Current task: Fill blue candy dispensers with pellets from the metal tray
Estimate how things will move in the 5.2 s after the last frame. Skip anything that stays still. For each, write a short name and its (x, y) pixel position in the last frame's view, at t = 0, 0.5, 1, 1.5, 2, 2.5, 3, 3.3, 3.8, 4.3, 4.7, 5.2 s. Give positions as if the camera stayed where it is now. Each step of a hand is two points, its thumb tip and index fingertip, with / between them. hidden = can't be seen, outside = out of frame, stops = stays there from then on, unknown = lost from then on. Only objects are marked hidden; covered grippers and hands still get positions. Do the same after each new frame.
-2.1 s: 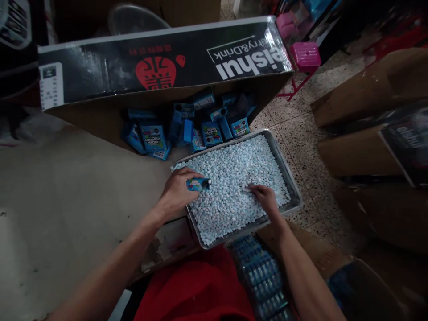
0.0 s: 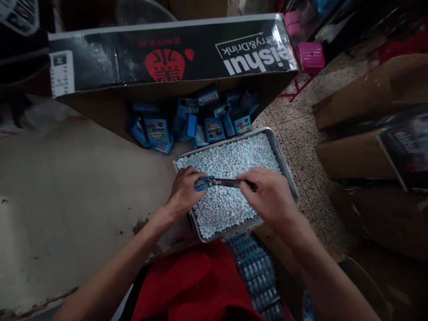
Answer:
narrow metal scoop: (230, 183) (235, 180) (238, 178) (235, 174) (216, 167) (264, 180) (241, 176) (234, 187) (242, 177) (268, 196) (238, 183) (229, 177)
blue candy dispenser: (203, 184) (118, 179) stops
blue candy dispenser: (192, 126) (192, 126) (193, 147) (195, 169) (202, 170) (203, 178) (201, 182) (200, 184) (212, 177) (204, 171) (195, 173) (200, 177)
left hand: (201, 187)/(208, 176) (118, 183)/(111, 175) (195, 128)/(189, 118) (197, 177)/(191, 167) (201, 176)/(202, 167) (195, 187)/(217, 178) unknown

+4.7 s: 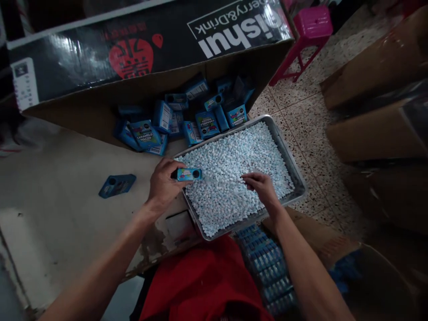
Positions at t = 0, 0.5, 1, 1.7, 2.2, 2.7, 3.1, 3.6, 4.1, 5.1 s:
narrow metal scoop: (237, 179) (222, 176) (233, 179) (232, 180) (167, 186) (265, 189) (237, 181) (214, 172) (222, 169) (220, 174)
blue candy dispenser: (189, 174) (196, 177) (200, 178) (194, 179) (174, 181) (129, 177) (130, 183) stops
blue candy dispenser: (145, 134) (145, 134) (145, 134) (145, 134) (145, 134) (145, 134) (148, 137) (181, 172) (192, 172) (190, 180)
left hand: (192, 178)/(187, 168) (198, 182)/(195, 173) (200, 186)/(194, 174) (194, 186)/(187, 174) (173, 186)/(166, 179) (131, 169)/(114, 157) (148, 144)/(146, 128) (176, 176)/(181, 166) (190, 177)/(192, 167) (189, 182)/(191, 174)
right hand: (242, 178)/(240, 177) (242, 172)/(237, 172) (258, 177)/(252, 174) (250, 182)/(250, 179) (179, 188)/(172, 191) (277, 192)/(276, 191) (236, 178)/(236, 180) (232, 170)/(233, 168) (246, 165)/(241, 162) (236, 169)/(236, 168)

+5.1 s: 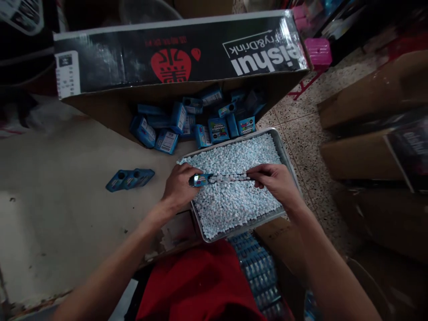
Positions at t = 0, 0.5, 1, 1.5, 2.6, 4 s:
narrow metal scoop: (231, 177) (238, 178) (236, 183) (230, 177) (239, 191) (234, 166)
blue candy dispenser: (200, 180) (199, 178) (196, 178) (201, 179) (193, 181) (151, 189)
blue candy dispenser: (167, 141) (167, 141) (167, 141) (167, 141) (167, 141) (175, 147)
left hand: (198, 182)/(202, 175) (196, 183)/(198, 174) (197, 183)/(194, 172) (199, 183)/(202, 175) (194, 187)/(192, 175) (176, 146)/(168, 138)
right hand: (247, 174)/(246, 173) (263, 180)/(255, 175) (238, 181)/(237, 181) (247, 174)/(244, 173) (254, 191)/(253, 189) (234, 165)/(234, 167)

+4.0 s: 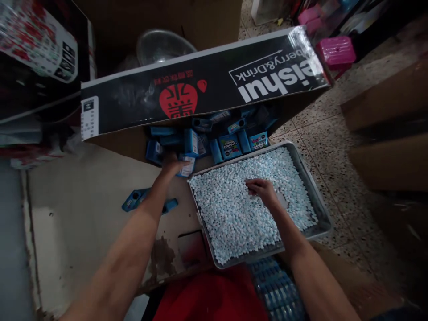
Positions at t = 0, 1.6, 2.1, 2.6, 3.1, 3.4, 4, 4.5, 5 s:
narrow metal scoop: (246, 184) (235, 203) (255, 195) (248, 200) (249, 208) (262, 212) (248, 208) (249, 216) (269, 206)
blue candy dispenser: (185, 166) (203, 201) (212, 198) (213, 197) (218, 204) (218, 204) (207, 207) (220, 209) (202, 207)
left hand: (187, 163)/(179, 156) (200, 203)/(194, 190) (210, 206)/(215, 192) (214, 203)/(215, 190) (221, 212)/(223, 198) (216, 211)/(222, 202) (209, 211)/(208, 201) (216, 212)/(223, 203) (205, 213)/(203, 201)
right hand: (246, 184)/(246, 185) (253, 204)/(245, 203) (263, 197)/(262, 196) (267, 201)/(264, 201) (269, 207)/(263, 204) (293, 220)/(286, 213) (263, 210)/(262, 208) (269, 215)/(264, 212) (281, 207)/(281, 206)

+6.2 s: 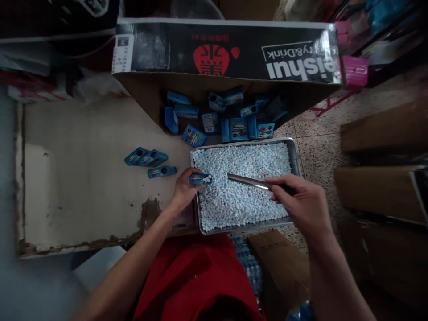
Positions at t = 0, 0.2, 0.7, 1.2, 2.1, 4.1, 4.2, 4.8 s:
narrow metal scoop: (251, 181) (254, 184) (278, 198) (249, 183) (245, 184) (272, 195) (271, 195) (268, 203)
blue candy dispenser: (200, 179) (200, 183) (146, 195) (143, 185) stops
blue candy dispenser: (194, 136) (194, 136) (194, 136) (194, 136) (191, 159) (228, 189) (228, 189) (225, 193)
left hand: (204, 184)/(202, 175) (202, 188)/(199, 178) (149, 199)/(142, 193) (128, 187)/(123, 178) (188, 161)/(182, 154) (234, 204)/(227, 199) (234, 205)/(226, 195) (231, 205)/(227, 192)
right hand: (269, 184)/(264, 179) (270, 185)/(269, 184) (292, 206)/(293, 203) (259, 184)/(261, 185) (265, 188)/(262, 187) (284, 202)/(286, 201) (284, 202)/(285, 200) (287, 209)/(286, 205)

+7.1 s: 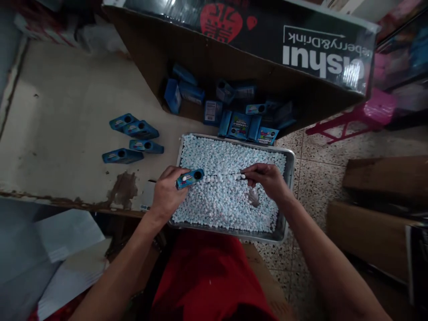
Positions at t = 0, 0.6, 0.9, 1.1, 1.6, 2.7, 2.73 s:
narrow metal scoop: (225, 177) (224, 182) (271, 195) (230, 188) (231, 189) (230, 184) (229, 185)
blue candy dispenser: (190, 178) (198, 186) (186, 186) (188, 189) (197, 189) (186, 193) (186, 193)
left hand: (189, 182)/(190, 172) (195, 188)/(200, 180) (191, 190)/(187, 179) (191, 192)/(188, 183) (194, 194)/(198, 184) (188, 197)/(186, 186) (188, 197)/(186, 186)
right hand: (244, 174)/(242, 172) (240, 175)/(234, 178) (281, 193)/(280, 194) (240, 187)/(239, 189) (251, 187)/(249, 186) (233, 181)/(232, 181) (235, 182)/(234, 182)

